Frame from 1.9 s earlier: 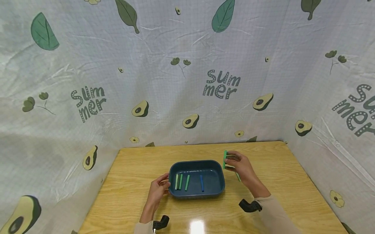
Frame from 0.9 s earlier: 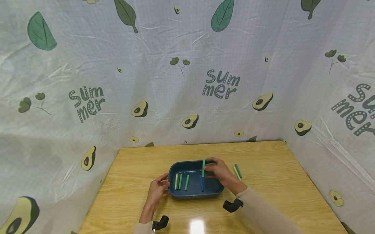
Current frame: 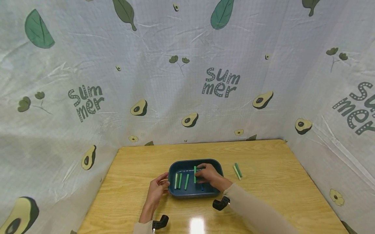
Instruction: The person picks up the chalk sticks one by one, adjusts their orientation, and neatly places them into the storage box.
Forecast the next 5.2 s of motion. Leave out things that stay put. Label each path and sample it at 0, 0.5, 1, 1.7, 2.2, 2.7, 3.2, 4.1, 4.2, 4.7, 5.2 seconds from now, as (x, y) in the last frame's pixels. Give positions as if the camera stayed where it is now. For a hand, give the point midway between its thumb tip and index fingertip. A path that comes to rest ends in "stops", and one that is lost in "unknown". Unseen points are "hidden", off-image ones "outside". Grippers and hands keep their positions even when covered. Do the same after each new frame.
bright green chalk stick: (195, 174) (193, 178) (189, 181) (196, 184) stops
right hand: (193, 171) (191, 175) (191, 175) (198, 165) (212, 158) (224, 156) (233, 156) (238, 160) (239, 161) (240, 164) (240, 167)

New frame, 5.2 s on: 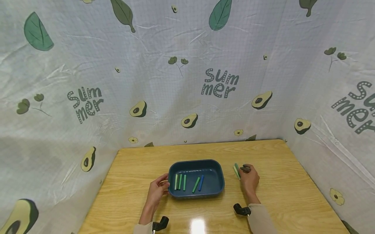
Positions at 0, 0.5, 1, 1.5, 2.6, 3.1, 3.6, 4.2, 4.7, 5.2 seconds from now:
teal green chalk stick: (238, 169) (238, 169) (238, 169) (237, 168) (238, 167) (240, 165) (242, 165) (242, 163) (240, 161) (232, 161)
right hand: (239, 167) (238, 168) (238, 168) (236, 168) (238, 167) (239, 165) (241, 164) (241, 162) (239, 160) (231, 158)

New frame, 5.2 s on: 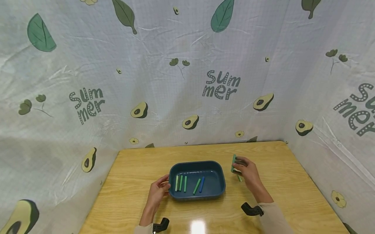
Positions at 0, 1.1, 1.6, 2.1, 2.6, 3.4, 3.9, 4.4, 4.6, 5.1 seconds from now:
teal green chalk stick: (233, 163) (211, 167) (204, 170) (198, 173) (195, 176) (194, 181) (192, 182) (187, 185) stops
right hand: (232, 160) (211, 164) (203, 166) (197, 170) (193, 174) (191, 178) (192, 179) (191, 175) (193, 173) (202, 167)

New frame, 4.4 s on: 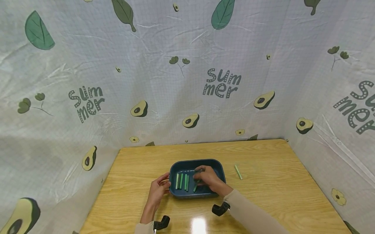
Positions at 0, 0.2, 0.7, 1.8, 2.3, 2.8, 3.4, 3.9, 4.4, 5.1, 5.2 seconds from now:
right hand: (192, 173) (194, 171) (202, 165) (229, 162) (236, 163) (239, 167) (238, 170) (237, 170) (238, 170) (238, 165) (238, 164)

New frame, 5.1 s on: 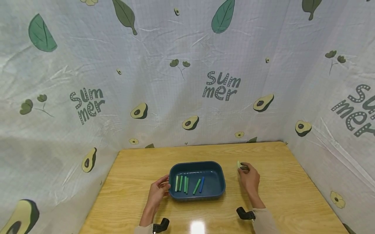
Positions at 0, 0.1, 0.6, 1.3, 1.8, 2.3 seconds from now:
pale green chalk stick: (239, 167) (239, 166) (235, 165) (227, 163) (218, 164) (207, 169)
right hand: (238, 166) (237, 165) (233, 163) (225, 160) (217, 161) (207, 165)

